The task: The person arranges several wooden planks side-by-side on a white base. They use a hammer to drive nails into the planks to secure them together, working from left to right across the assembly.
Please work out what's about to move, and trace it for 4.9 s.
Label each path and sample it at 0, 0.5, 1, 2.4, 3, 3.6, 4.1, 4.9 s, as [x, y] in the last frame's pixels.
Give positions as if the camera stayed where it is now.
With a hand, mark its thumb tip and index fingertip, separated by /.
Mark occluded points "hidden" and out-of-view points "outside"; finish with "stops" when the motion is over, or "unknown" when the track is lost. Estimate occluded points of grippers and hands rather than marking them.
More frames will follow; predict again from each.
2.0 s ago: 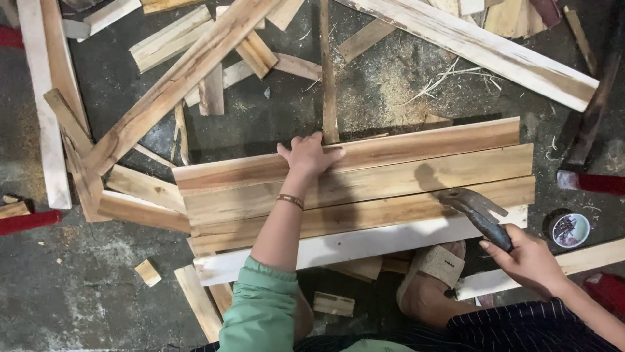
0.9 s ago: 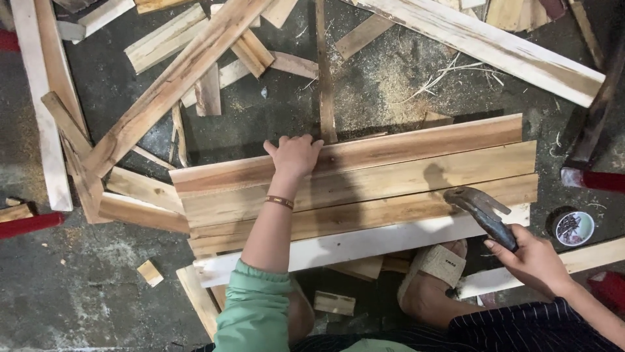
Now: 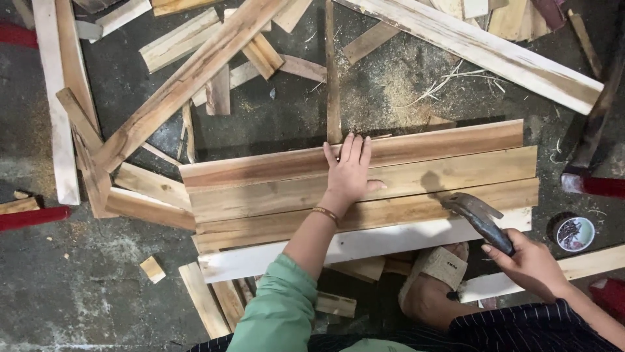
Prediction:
claw hammer: [485, 225] [483, 222] [403, 184] [371, 166] [378, 174] [351, 174] [371, 172] [487, 209]
left hand: [387, 186]/[368, 139] [352, 165]/[352, 144] [320, 146]/[304, 152] [321, 145]/[307, 152] [320, 144]/[308, 150] [320, 144]/[308, 151] [318, 145]/[307, 151] [333, 160]/[316, 146]
right hand: [486, 250]/[498, 251] [485, 246]/[495, 240] [422, 213]/[433, 196] [373, 192]/[389, 184] [374, 195]/[394, 188] [361, 195]/[379, 187] [374, 196]/[389, 187] [497, 236]/[509, 221]

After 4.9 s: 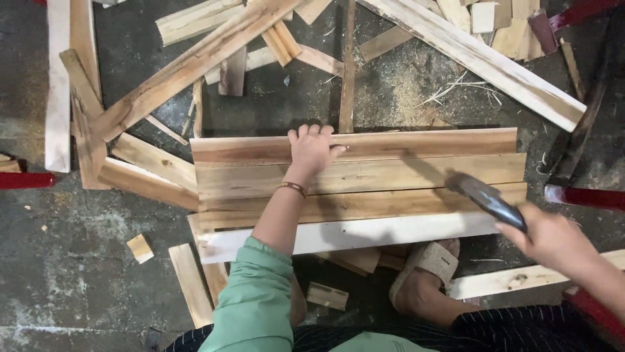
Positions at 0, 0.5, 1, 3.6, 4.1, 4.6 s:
claw hammer: [491, 203] [484, 212] [483, 207] hidden [501, 274] [503, 242]
left hand: [345, 148]/[329, 135] [346, 155]/[332, 141] [346, 145]/[335, 130] [361, 172]/[350, 137] [384, 197]/[377, 146] [388, 197]/[375, 147]
right hand: [501, 228]/[511, 216] [487, 233]/[500, 225] [485, 230]/[496, 225] unknown

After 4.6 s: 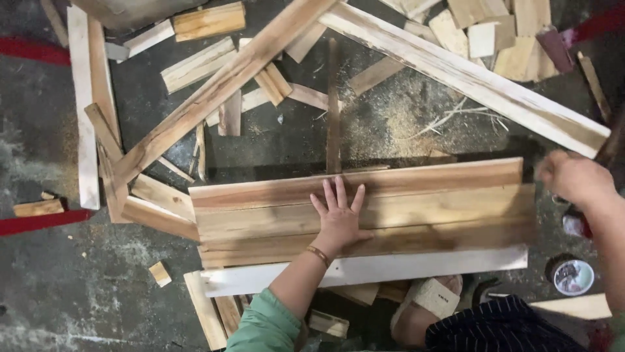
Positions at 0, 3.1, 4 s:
long whitish plank with brown streak: [464, 76] [461, 37] [345, 213]
left hand: [376, 237]/[362, 185] [371, 214]/[360, 176] [224, 179]/[219, 175]
right hand: [540, 170]/[548, 161] [583, 142]/[598, 101] [498, 188]/[510, 198]

